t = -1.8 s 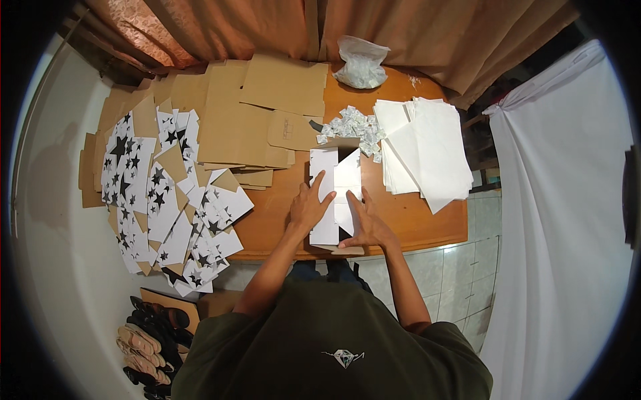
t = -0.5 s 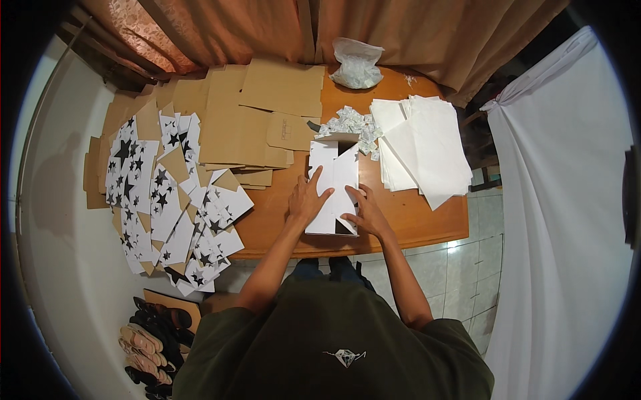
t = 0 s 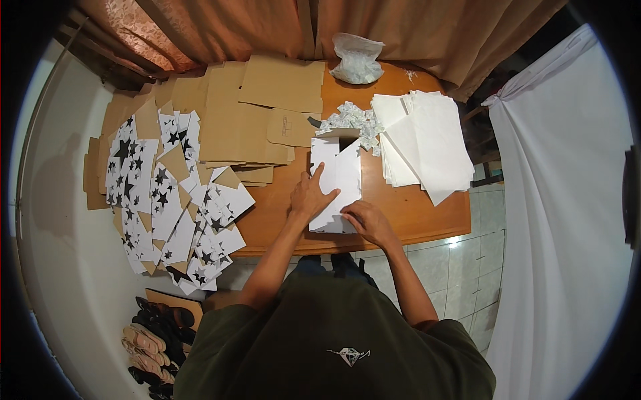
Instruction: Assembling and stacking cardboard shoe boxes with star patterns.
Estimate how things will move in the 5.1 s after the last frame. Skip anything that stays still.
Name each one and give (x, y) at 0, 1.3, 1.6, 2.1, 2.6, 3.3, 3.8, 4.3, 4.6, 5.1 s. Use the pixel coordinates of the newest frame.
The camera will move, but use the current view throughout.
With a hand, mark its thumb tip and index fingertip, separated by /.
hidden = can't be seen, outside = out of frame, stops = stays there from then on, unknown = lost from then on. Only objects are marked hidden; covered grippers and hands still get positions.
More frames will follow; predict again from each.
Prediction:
left hand: (338, 192)/(321, 164) (330, 202)/(332, 199) (332, 202)/(333, 199) (330, 204)/(333, 180) (333, 200)/(330, 175) (337, 186)/(320, 161) (336, 174)/(321, 158) (332, 175)/(321, 166) stops
right hand: (346, 217)/(343, 210) (347, 211)/(350, 202) (343, 211)/(353, 200) (341, 213)/(356, 189) (343, 210)/(359, 187) (352, 192)/(364, 172) (345, 148)/(340, 135) (347, 171)/(338, 167) (346, 168)/(336, 164) (347, 176)/(336, 170)

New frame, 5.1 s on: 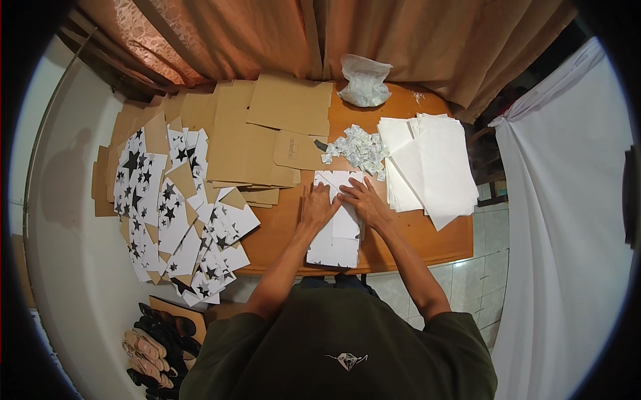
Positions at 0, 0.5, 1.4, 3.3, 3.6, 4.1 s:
star-patterned cardboard shoe box: (335, 219) (337, 219) (339, 218) (338, 202) (342, 199) (347, 211)
left hand: (338, 199)/(327, 193) (342, 208)/(336, 188) (338, 206)/(316, 186) (325, 250)/(305, 211) (313, 233)/(306, 209) (302, 214)/(292, 192)
right hand: (351, 202)/(341, 195) (353, 204)/(352, 192) (354, 209)/(370, 191) (371, 167)/(377, 157) (380, 167)/(382, 160) (388, 215)/(397, 204)

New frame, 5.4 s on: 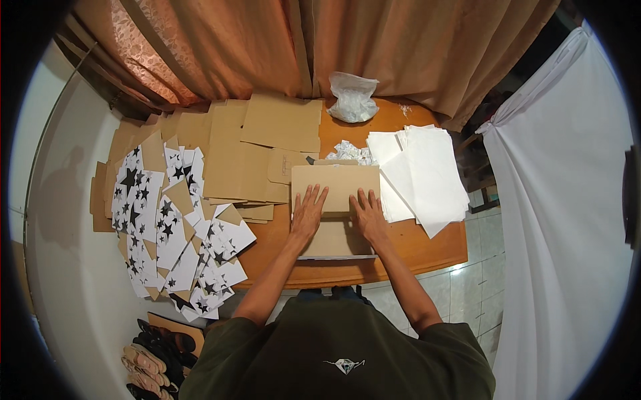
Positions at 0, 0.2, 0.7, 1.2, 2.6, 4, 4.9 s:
star-patterned cardboard shoe box: (335, 216) (336, 219) (336, 217) (330, 201) stops
left hand: (320, 211)/(326, 189) (320, 211)/(324, 196) (298, 223)/(288, 209) (294, 222)/(286, 211) (325, 242)/(330, 232) (369, 221)/(366, 202) (398, 201)/(387, 190)
right hand: (354, 217)/(352, 195) (358, 212)/(351, 196) (380, 222)/(386, 211) (377, 216)/(380, 205) (358, 240)/(355, 229) (392, 226)/(399, 212) (442, 195)/(444, 186)

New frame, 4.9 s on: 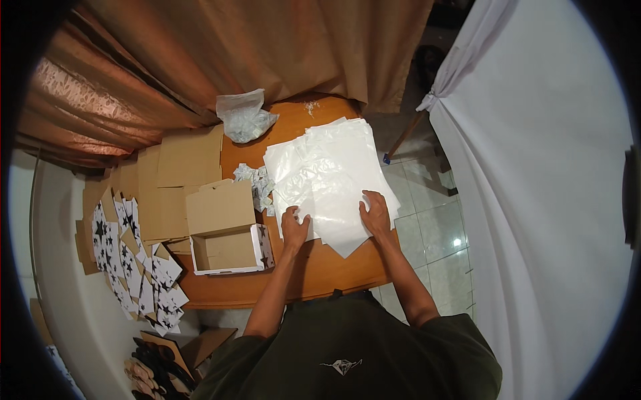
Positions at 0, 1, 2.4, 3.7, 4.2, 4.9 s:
white tissue paper sheet: (338, 192) (289, 184) (222, 240) (243, 244) (249, 246) (251, 247)
left hand: (310, 215)/(297, 206) (278, 194)/(276, 186) (201, 252)/(193, 246) (237, 262)/(237, 239) (235, 252)/(241, 236) (233, 252)/(241, 235)
right hand: (362, 203)/(366, 191) (343, 202)/(348, 206) (265, 230)/(272, 213) (253, 254)/(251, 232) (265, 242)/(258, 231) (267, 242)/(261, 231)

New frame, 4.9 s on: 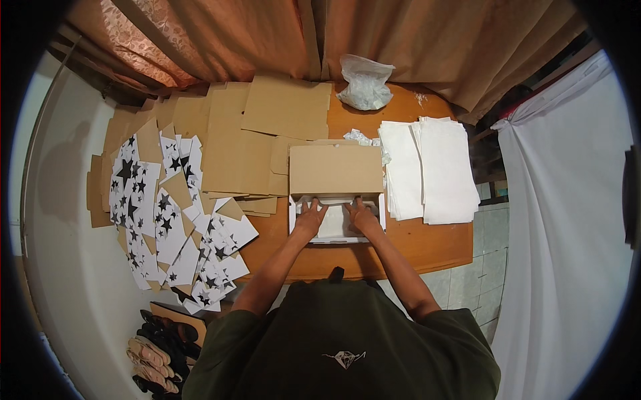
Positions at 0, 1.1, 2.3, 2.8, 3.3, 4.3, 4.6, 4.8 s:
small silica gel packet: hidden hidden hidden hidden hidden (388, 171) (396, 188) (389, 199)
left hand: (311, 223)/(324, 205) (316, 219)/(323, 207) (370, 217)/(365, 203) (400, 204)/(390, 196) (393, 185)/(383, 179) (390, 179)/(378, 168) (396, 187)/(392, 185) (388, 200)/(384, 199)
right hand: (352, 216)/(345, 203) (350, 221)/(351, 218) (390, 211)/(393, 200) (407, 199)/(408, 188) (398, 179)/(396, 171) (396, 165)/(394, 165) (401, 186)/(398, 186) (393, 199)/(391, 199)

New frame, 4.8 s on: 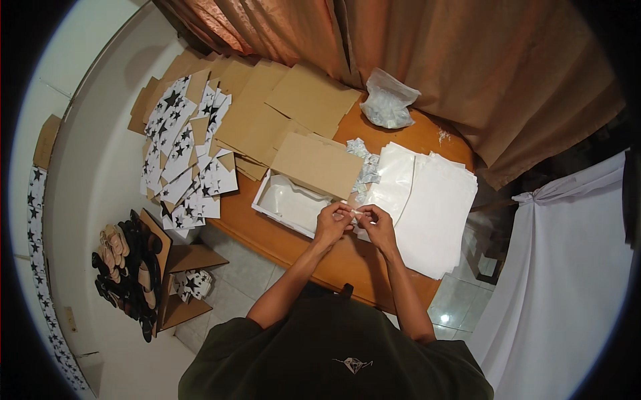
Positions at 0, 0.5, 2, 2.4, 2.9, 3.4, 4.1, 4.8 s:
star-patterned cardboard shoe box: (307, 186) (307, 186) (307, 185) (295, 186) (275, 202) (287, 207) (294, 207) (294, 207)
small silica gel packet: (355, 212) (310, 207) (302, 210) (302, 210) hidden hidden hidden hidden
left hand: (353, 213)/(351, 210) (307, 208)/(307, 204) (315, 147)/(319, 139) (306, 146)/(307, 141) (283, 190)/(282, 181) (282, 220)/(285, 210) (284, 222)/(286, 217) (289, 228)/(289, 223)
right hand: (358, 213)/(357, 213) (313, 208)/(315, 205) (339, 158)/(345, 147) (331, 154)/(334, 149) (304, 199)/(311, 192) (300, 227)/(304, 221) (305, 234)/(301, 225) (301, 236)/(301, 227)

